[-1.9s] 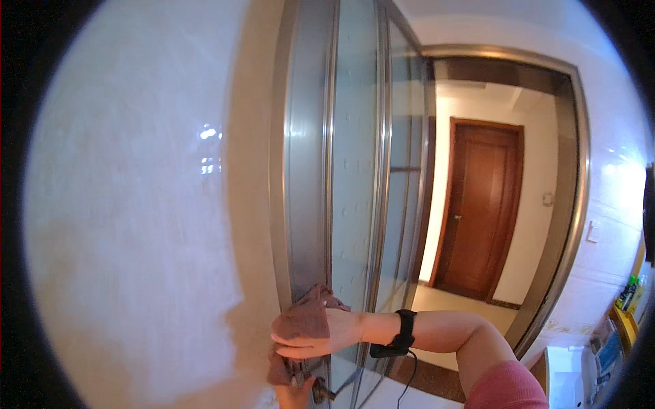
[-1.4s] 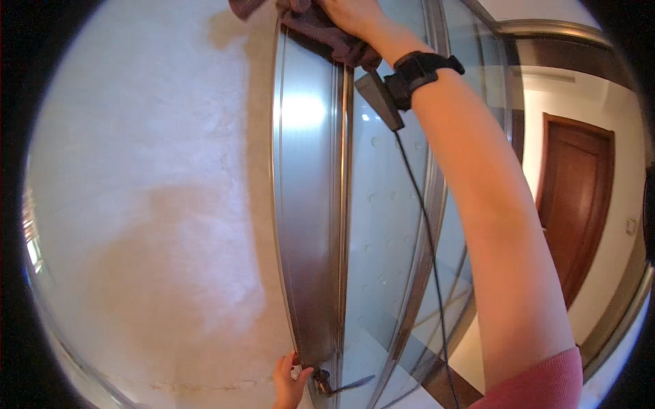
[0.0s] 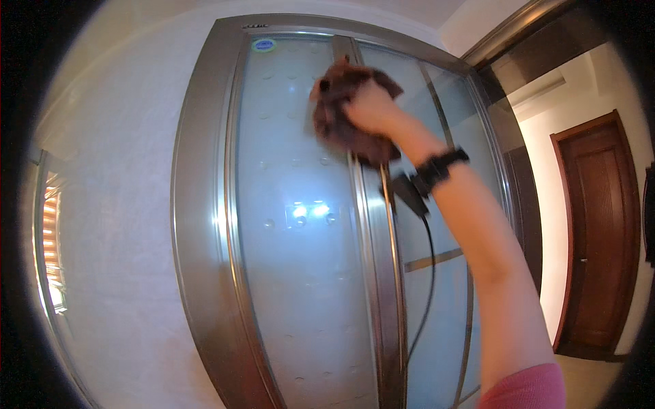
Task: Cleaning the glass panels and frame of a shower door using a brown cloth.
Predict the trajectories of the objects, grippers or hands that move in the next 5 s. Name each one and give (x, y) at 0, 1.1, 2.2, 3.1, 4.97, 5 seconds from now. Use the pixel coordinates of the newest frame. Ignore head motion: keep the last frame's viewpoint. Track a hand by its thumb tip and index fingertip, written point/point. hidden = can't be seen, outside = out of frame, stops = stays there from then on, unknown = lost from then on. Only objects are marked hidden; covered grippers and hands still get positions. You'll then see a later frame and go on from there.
brown cloth: (350, 110) outside outside outside outside outside
right hand: (341, 106)/(340, 99) outside outside outside outside outside

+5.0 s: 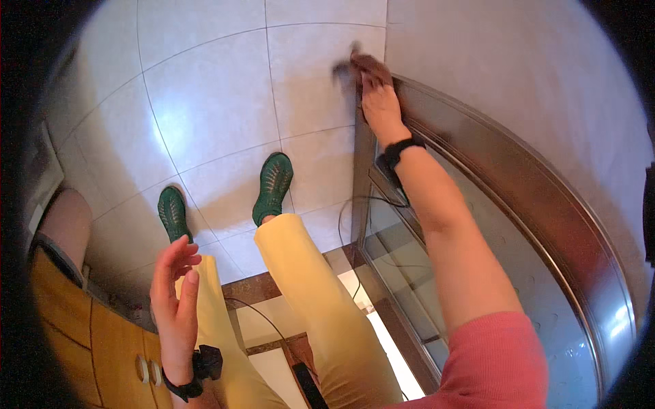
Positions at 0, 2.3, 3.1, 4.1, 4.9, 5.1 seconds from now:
brown cloth: (363, 72) hidden hidden hidden hidden outside
left hand: (192, 271)/(185, 240) outside (516, 369)/(533, 354) (568, 388)/(579, 390) outside outside

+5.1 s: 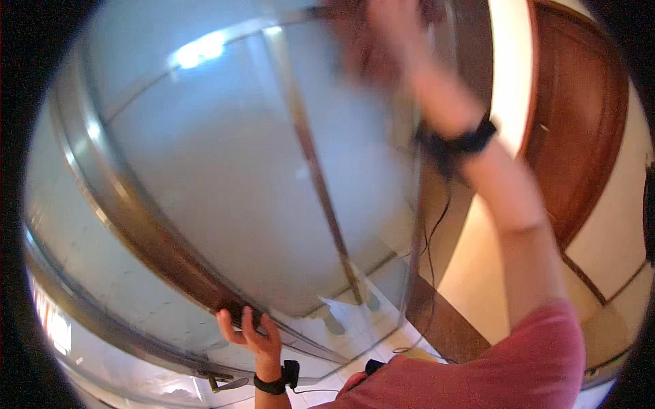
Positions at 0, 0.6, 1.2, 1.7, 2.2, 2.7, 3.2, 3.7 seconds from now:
brown cloth: (374, 36) (399, 96) (427, 249) (424, 196) outside outside (484, 137) (460, 41)
left hand: (259, 317)/(244, 311) (250, 326)/(232, 320) (316, 316)/(297, 304) (410, 260)/(404, 246) (400, 246)/(397, 234) (424, 236)/(420, 225) (455, 162)/(453, 145) (511, 257)/(506, 258)
right hand: (341, 31)/outside (399, 57)/(413, 29) (431, 256)/(439, 232) (429, 202)/(431, 196) outside outside (487, 140)/(474, 136) (458, 65)/(450, 53)

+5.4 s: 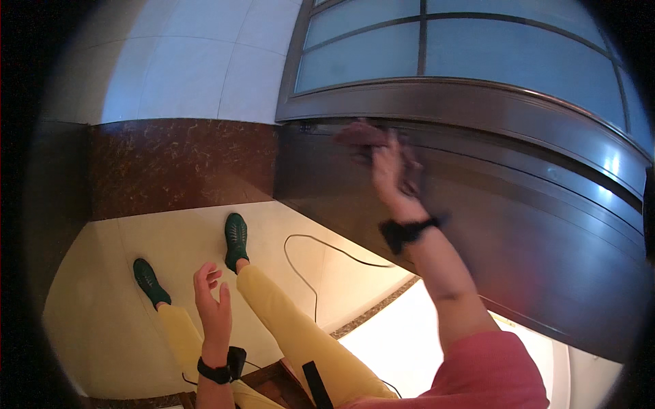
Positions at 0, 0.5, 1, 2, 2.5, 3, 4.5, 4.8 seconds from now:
brown cloth: (381, 153) (456, 171) (320, 133) (363, 135) (423, 148) (419, 150) hidden (635, 262)
left hand: (223, 284)/(213, 263) (211, 266)/(205, 252) (207, 262)/(200, 246) (219, 272)/(213, 258) (223, 272)/(219, 258) (214, 276)/(210, 263) (335, 301)/(333, 264) (334, 289)/(329, 259)
right hand: (398, 149)/(392, 132) (426, 175)/(449, 154) (311, 144)/(309, 131) (367, 134)/(369, 133) (422, 146)/(421, 142) (429, 150)/(427, 153) unknown

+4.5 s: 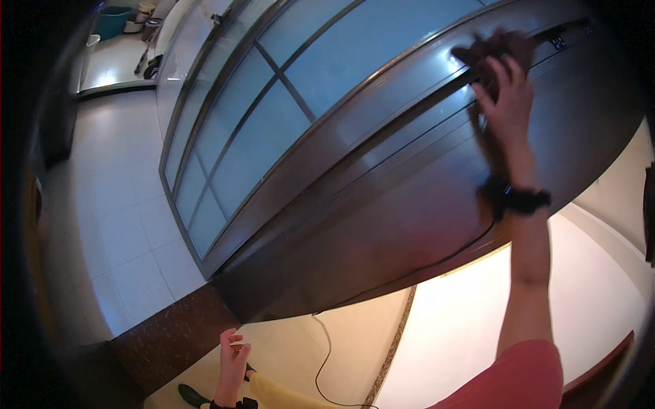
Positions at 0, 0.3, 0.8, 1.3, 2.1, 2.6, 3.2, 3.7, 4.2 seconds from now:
brown cloth: (497, 57) (452, 114) (235, 245) (213, 262) (235, 319) (236, 319) (290, 297) (235, 304) (236, 288)
left hand: (249, 345)/(235, 328) (245, 340)/(236, 327) (213, 353)/(207, 347) (198, 361)/(195, 358) (195, 369)/(191, 366) (200, 376)/(197, 372) (207, 390)/(204, 387) (193, 392)/(190, 387) (217, 392)/(215, 389)
right hand: (480, 81)/(498, 61) (430, 116)/(434, 106) (234, 254)/(227, 242) (214, 278)/(207, 271) (238, 325)/(237, 322) (246, 330)/(242, 327) (288, 319)/(279, 306) (239, 318)/(239, 316) (242, 301)/(242, 298)

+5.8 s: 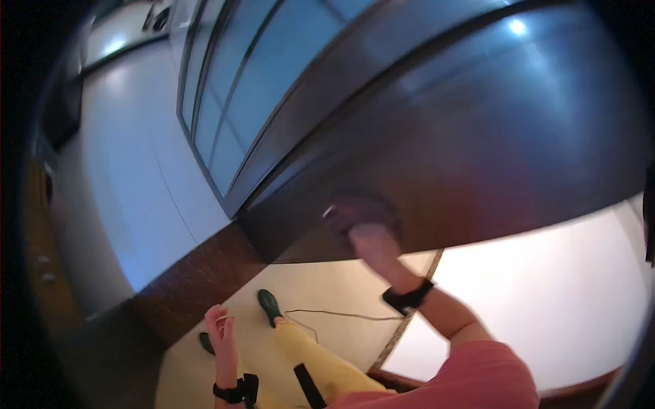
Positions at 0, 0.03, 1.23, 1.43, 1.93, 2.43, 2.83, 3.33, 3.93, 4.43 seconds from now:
brown cloth: (360, 217) (388, 224) hidden (622, 87) (582, 31) (337, 173) hidden hidden hidden hidden
left hand: (233, 325)/(224, 313) (232, 334)/(222, 320) (207, 262)/(195, 246) (188, 278)/(175, 264) (182, 245)/(168, 232) (139, 358)/(112, 346) unknown
right hand: (358, 240)/(356, 239) (387, 245)/(384, 244) unknown

